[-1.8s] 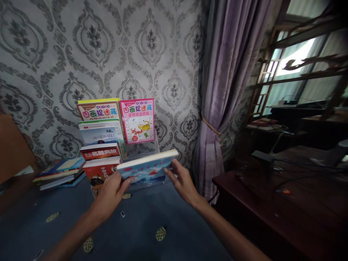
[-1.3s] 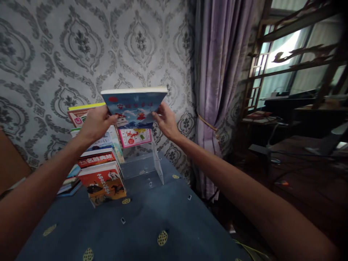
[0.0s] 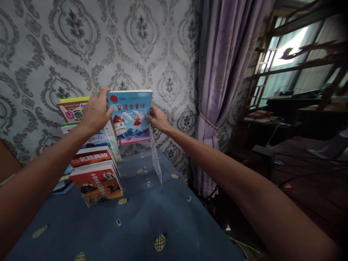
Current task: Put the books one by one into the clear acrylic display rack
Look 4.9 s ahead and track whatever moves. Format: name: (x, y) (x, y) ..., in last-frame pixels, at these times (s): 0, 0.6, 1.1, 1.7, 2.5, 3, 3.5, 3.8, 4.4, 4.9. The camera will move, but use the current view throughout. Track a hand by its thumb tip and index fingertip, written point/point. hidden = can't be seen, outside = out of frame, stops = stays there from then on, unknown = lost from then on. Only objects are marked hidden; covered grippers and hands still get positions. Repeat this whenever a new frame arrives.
left hand: (113, 107)/(111, 91) (111, 105)/(110, 95) (114, 110)/(116, 97) (117, 102)/(116, 101) (99, 93)/(104, 94) (79, 123)/(86, 120) (58, 212)/(61, 207) (73, 216)/(74, 212) (76, 220)/(81, 215) (76, 220)/(81, 215)

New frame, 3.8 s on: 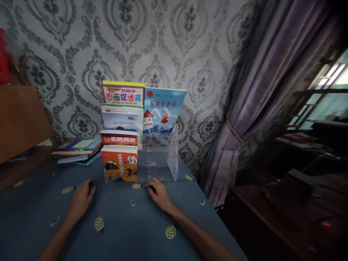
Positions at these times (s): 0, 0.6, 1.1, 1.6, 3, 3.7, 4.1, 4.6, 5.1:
blue storybook with a little carp cover: (79, 145) (79, 145) (79, 145) (79, 145) (79, 147) (80, 149) (80, 150) (78, 153) (62, 190)
left hand: (94, 187)/(95, 184) (96, 191)/(99, 188) (96, 191)/(100, 188) (86, 169)/(89, 168) (95, 149)/(89, 150) (90, 156)/(85, 155) (86, 161)/(85, 155) (80, 164)/(84, 157) (66, 208)/(74, 197)

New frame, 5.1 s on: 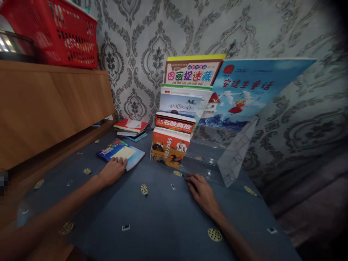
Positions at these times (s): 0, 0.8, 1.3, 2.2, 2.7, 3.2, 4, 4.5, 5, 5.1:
blue storybook with a little carp cover: (121, 154) (141, 204) (140, 204) (138, 210) (140, 207) (140, 218) outside outside (129, 209) (133, 208)
left hand: (123, 168)/(127, 162) (144, 203)/(151, 192) (132, 185)/(134, 173) (128, 183)/(131, 175) (127, 182)/(129, 173) (130, 190)/(132, 180) outside outside (118, 173)/(120, 172) (121, 173)/(121, 168)
right hand: (189, 182)/(183, 181) (135, 197)/(132, 182) (157, 194)/(159, 180) (165, 202)/(163, 187) (164, 203)/(166, 186) (168, 216)/(169, 202) outside outside (147, 235)/(150, 231) (148, 221)/(151, 218)

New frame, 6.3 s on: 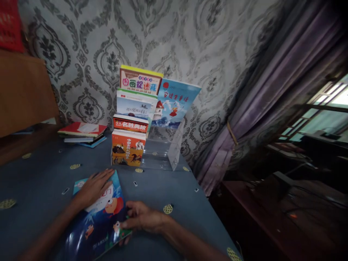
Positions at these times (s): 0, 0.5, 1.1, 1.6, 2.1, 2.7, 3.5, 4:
blue storybook with a little carp cover: (99, 212) (99, 205) (102, 203) (104, 202) (102, 204) (102, 204) (100, 205) (98, 206)
left hand: (111, 181)/(115, 171) (114, 201)/(119, 189) (115, 239)/(122, 204) (111, 233)/(119, 212) (101, 224)/(109, 206) (112, 234)/(117, 217) (100, 222)/(106, 216) (105, 220)/(111, 217)
right hand: (122, 227)/(114, 214) (122, 218)/(118, 214) (125, 200)/(117, 214) (124, 211)/(119, 216) (124, 225)/(117, 215) (124, 223)/(118, 216) (119, 234)/(113, 214) (119, 213)/(114, 210)

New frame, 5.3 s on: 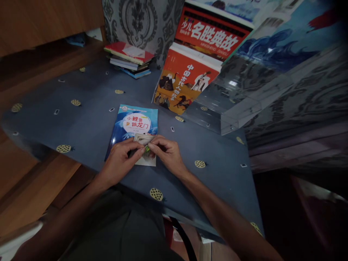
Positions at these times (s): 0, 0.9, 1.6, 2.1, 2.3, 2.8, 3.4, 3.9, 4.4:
left hand: (145, 148)/(147, 154) (146, 148)/(148, 153) (147, 150)/(148, 155) (148, 152)/(149, 157) (147, 153)/(149, 159) (149, 157)/(151, 158) (150, 163)/(153, 162) (149, 166)/(154, 164) (144, 150)/(150, 144)
right hand: (147, 143)/(150, 153) (155, 159)/(150, 155) (158, 168)/(150, 167) (159, 168)/(152, 166) (158, 158)/(154, 150) (154, 158)/(148, 158) (156, 168)/(152, 171) (157, 165)/(151, 165) (157, 164)/(149, 162)

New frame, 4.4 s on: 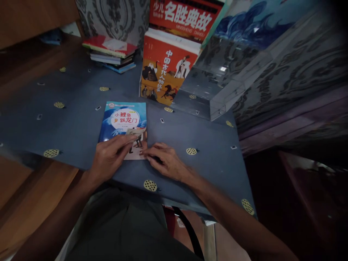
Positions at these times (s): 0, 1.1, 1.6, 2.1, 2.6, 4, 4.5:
left hand: (131, 144)/(137, 138) (138, 139)/(137, 149) (140, 147)/(141, 146) (140, 147)/(139, 153) (140, 148)/(140, 154) (141, 150)/(143, 156) (143, 151)/(142, 157)
right hand: (148, 156)/(140, 156) (147, 155)/(138, 149) (148, 155)/(139, 148) (147, 155)/(140, 153) (147, 155)/(140, 155) (148, 156)/(143, 157) (147, 155)/(144, 156)

